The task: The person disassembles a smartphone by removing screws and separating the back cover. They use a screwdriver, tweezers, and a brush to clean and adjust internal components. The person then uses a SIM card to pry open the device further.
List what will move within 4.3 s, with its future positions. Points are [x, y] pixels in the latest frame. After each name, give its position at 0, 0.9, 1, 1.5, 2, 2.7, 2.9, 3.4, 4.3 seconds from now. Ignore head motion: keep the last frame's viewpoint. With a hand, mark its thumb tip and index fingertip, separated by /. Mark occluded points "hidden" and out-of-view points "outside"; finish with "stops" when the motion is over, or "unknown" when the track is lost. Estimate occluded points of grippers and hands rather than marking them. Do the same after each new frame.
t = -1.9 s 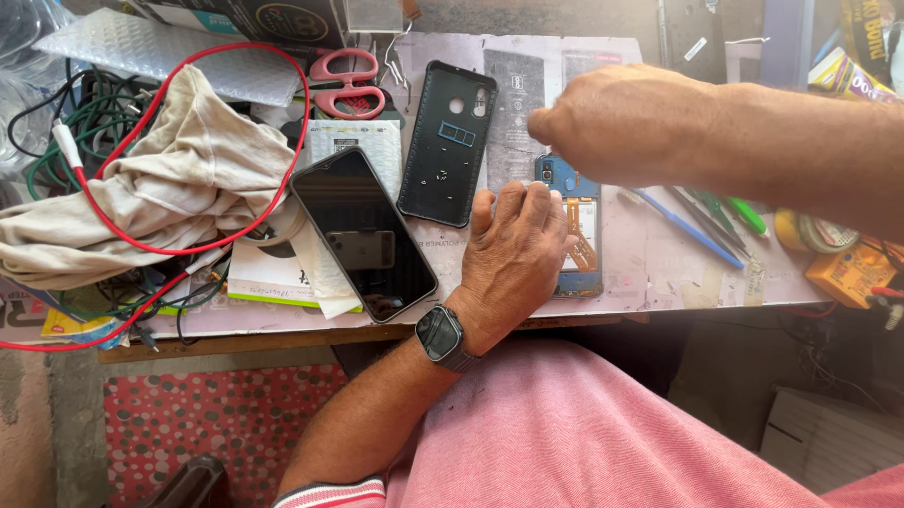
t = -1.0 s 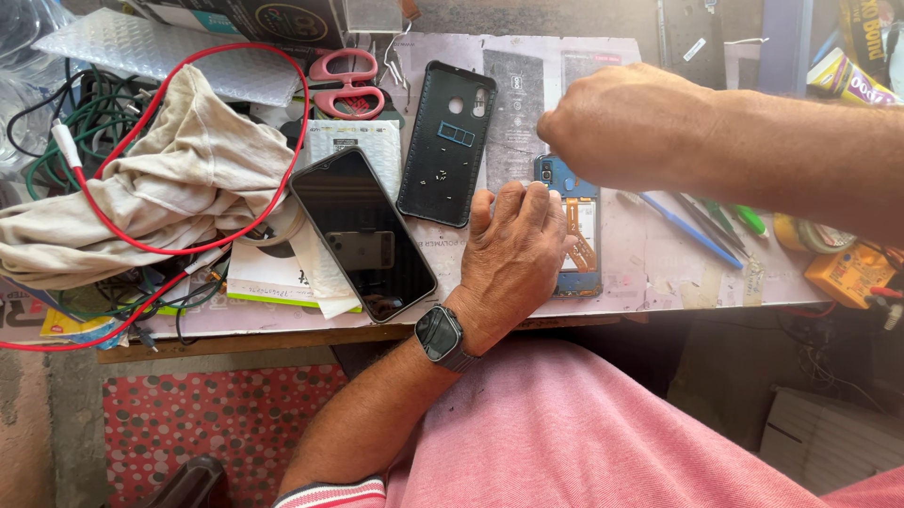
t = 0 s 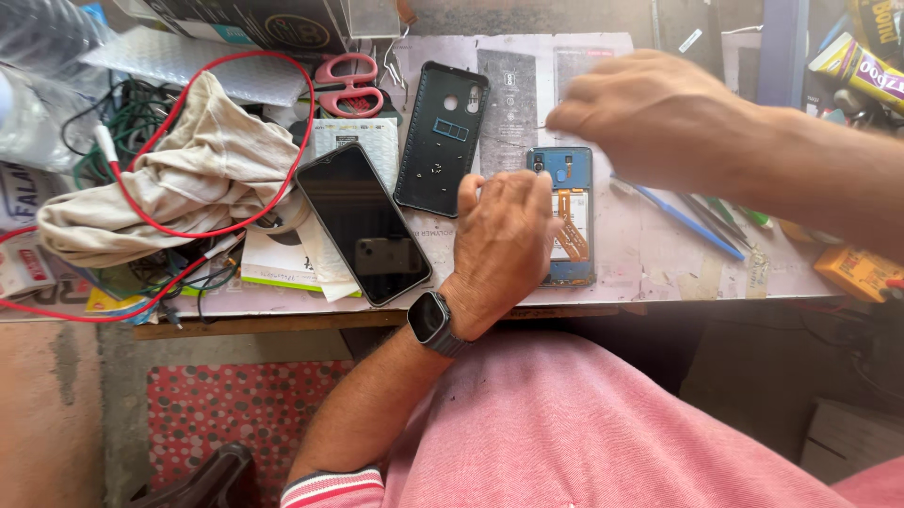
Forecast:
green precision screwdriver: hidden [633, 201] [635, 202] [635, 144] [599, 148] [600, 147] [593, 141] [585, 141] [552, 115]
opened blue smartphone with orange ribbon cables: [565, 214] [534, 216] [533, 216] [533, 216] [535, 225] [535, 224] [535, 225] [535, 222] [542, 214]
left hand: [558, 221]/[547, 175] [502, 140]/[500, 147] [477, 133]/[472, 145] [536, 182]/[519, 137] [548, 213]/[520, 157] [548, 214]/[510, 168] [546, 216]/[510, 169] [548, 214]/[512, 169] [579, 145]/[542, 140]
right hand: [607, 143]/[556, 126] [603, 205]/[605, 184] [610, 206]/[620, 184] [596, 149]/[623, 114] [582, 154]/[622, 116] [584, 151]/[621, 119] [572, 146]/[600, 109] [573, 141]/[603, 117] [571, 172]/[587, 137]

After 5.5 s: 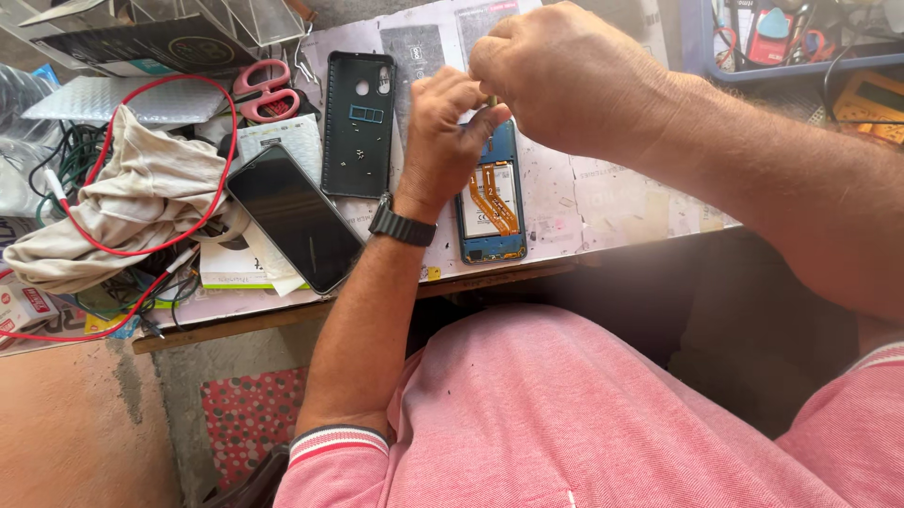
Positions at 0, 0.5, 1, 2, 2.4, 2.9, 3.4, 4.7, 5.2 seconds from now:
left hand: [513, 112]/[496, 107] [508, 109]/[504, 96] [513, 117]/[484, 101] [514, 108]/[508, 92] [514, 112]/[480, 100] [515, 108]/[495, 94] [514, 109]/[510, 95] [516, 115]/[496, 101] [515, 116]/[515, 105]

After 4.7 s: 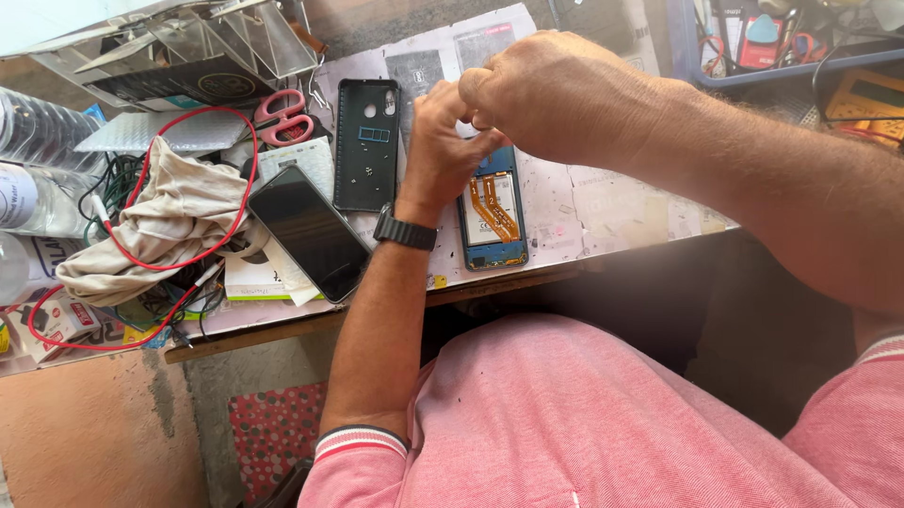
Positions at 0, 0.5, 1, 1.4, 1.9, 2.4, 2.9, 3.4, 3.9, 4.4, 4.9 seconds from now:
green precision screwdriver: hidden hidden hidden hidden [477, 119] [482, 112] [517, 113] [528, 116] [526, 159] [524, 141] [499, 122]
opened blue smartphone with orange ribbon cables: [492, 202] [492, 202] [492, 202] [492, 202] [492, 202] [492, 202] [479, 199] [482, 202] [481, 196] [469, 206] [472, 210]
left hand: [512, 134]/[492, 121] [509, 135]/[508, 124] [515, 131]/[490, 112] [502, 131]/[494, 122] [503, 137]/[468, 129] [473, 121]/[479, 117] [470, 124]/[475, 129] [468, 127]/[465, 123] [480, 122]/[472, 115] [364, 159]/[360, 147] [483, 197]/[460, 155]
right hand: [504, 126]/[492, 98] [505, 112]/[495, 98] [495, 112]/[471, 93] [502, 109]/[486, 90] [501, 110]/[486, 99] [504, 89]/[492, 83] [516, 98]/[530, 75] [531, 104]/[547, 82] [536, 154]/[548, 138] [533, 122]/[544, 103] [507, 111]/[510, 96]

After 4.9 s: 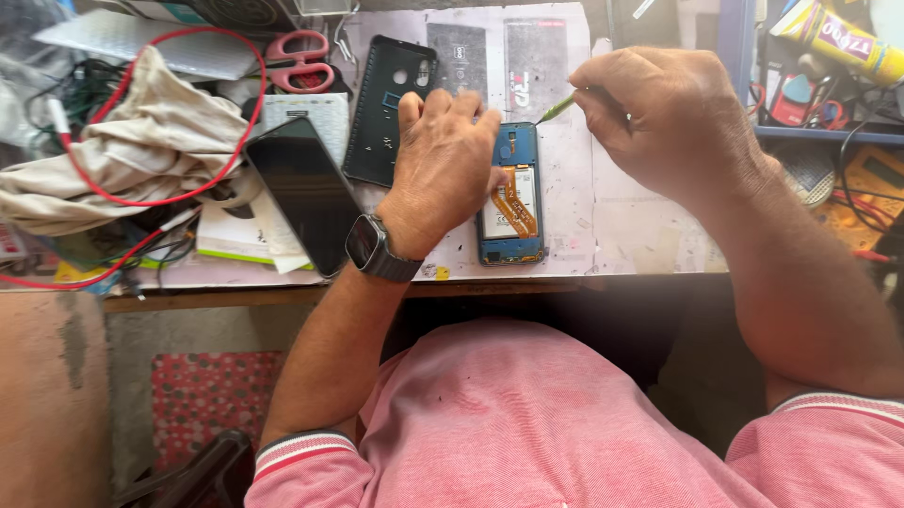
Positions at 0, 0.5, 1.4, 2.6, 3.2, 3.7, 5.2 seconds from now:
green precision screwdriver: [564, 106] [559, 107] [556, 106] [560, 103] [532, 238] [540, 231] [574, 85]
left hand: [504, 184]/[489, 136] [506, 189]/[492, 128] [510, 189]/[493, 128] [506, 186]/[493, 128] [504, 174]/[494, 116] [515, 245]/[510, 250] [527, 165]/[513, 121]
right hand: [574, 96]/[583, 80] [579, 97]/[584, 84] [576, 97]/[581, 85] [570, 95]/[581, 84] [530, 153]/[513, 99] [532, 148]/[531, 135] [553, 99]/[593, 52]

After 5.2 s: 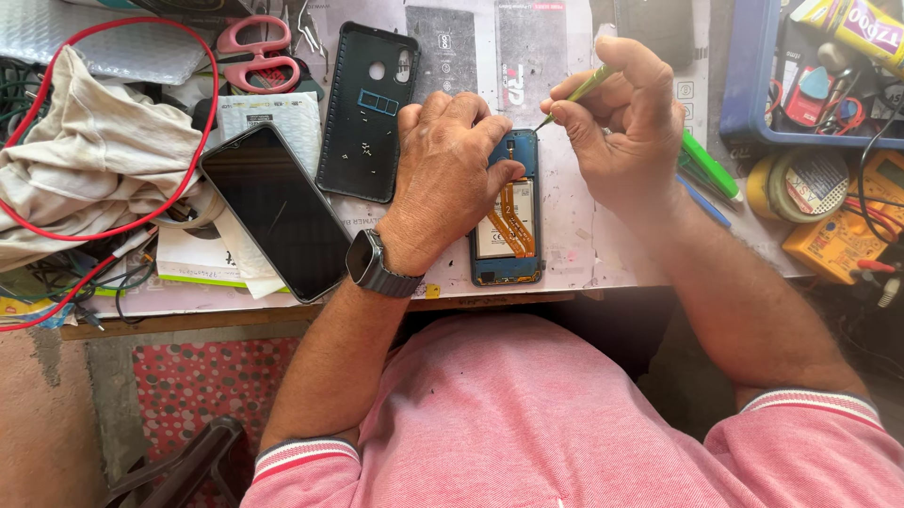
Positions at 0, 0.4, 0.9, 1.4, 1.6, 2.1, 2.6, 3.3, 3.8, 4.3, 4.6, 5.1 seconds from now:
green precision screwdriver: [581, 92] [581, 92] [554, 104] hidden hidden hidden hidden hidden hidden hidden hidden [542, 90]
opened blue smartphone with orange ribbon cables: [506, 207] [507, 208] [508, 202] [505, 195] [505, 195] [505, 195] [505, 195] [505, 195] [505, 195] [505, 195] [505, 195] [499, 189]
left hand: [524, 174]/[509, 125] [524, 173]/[510, 126] [525, 169]/[511, 123] [545, 99]/[552, 81] [542, 100]/[549, 107] [540, 103]/[540, 94] [542, 103]/[539, 93] [559, 105]/[564, 88] [557, 97]/[548, 87] [557, 89]/[549, 78] [566, 75]/[558, 48] [489, 190]/[486, 187]
right hand: [555, 105]/[605, 57] [557, 109]/[605, 62] [536, 114]/[554, 85] [543, 68]/[537, 49] [540, 88]/[535, 70] [535, 92]/[524, 68] [537, 109]/[525, 83] [546, 102]/[534, 67] [547, 95]/[544, 57] [556, 89]/[540, 64] [549, 80]/[531, 54] [544, 87]/[541, 59]

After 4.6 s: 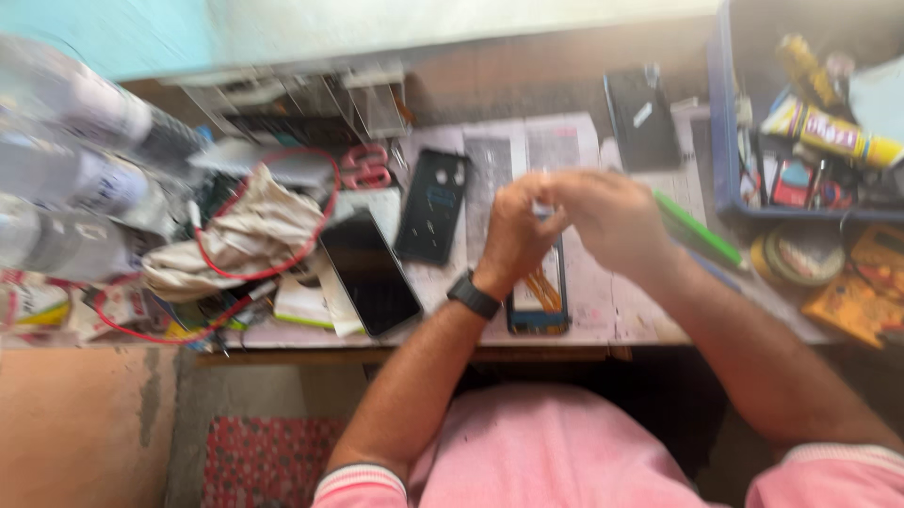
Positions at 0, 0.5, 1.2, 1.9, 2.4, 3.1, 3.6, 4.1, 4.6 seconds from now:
left hand: [573, 204]/[566, 188] [522, 281]/[519, 277] [534, 237]/[536, 222] stops
right hand: [556, 201]/[543, 186] [556, 208]/[551, 190] [554, 212]/[553, 193] [560, 210]/[559, 195] [547, 217]/[553, 196] [550, 217]/[551, 198] [560, 217]/[557, 197] [557, 216]/[552, 199] [554, 221]/[548, 203]

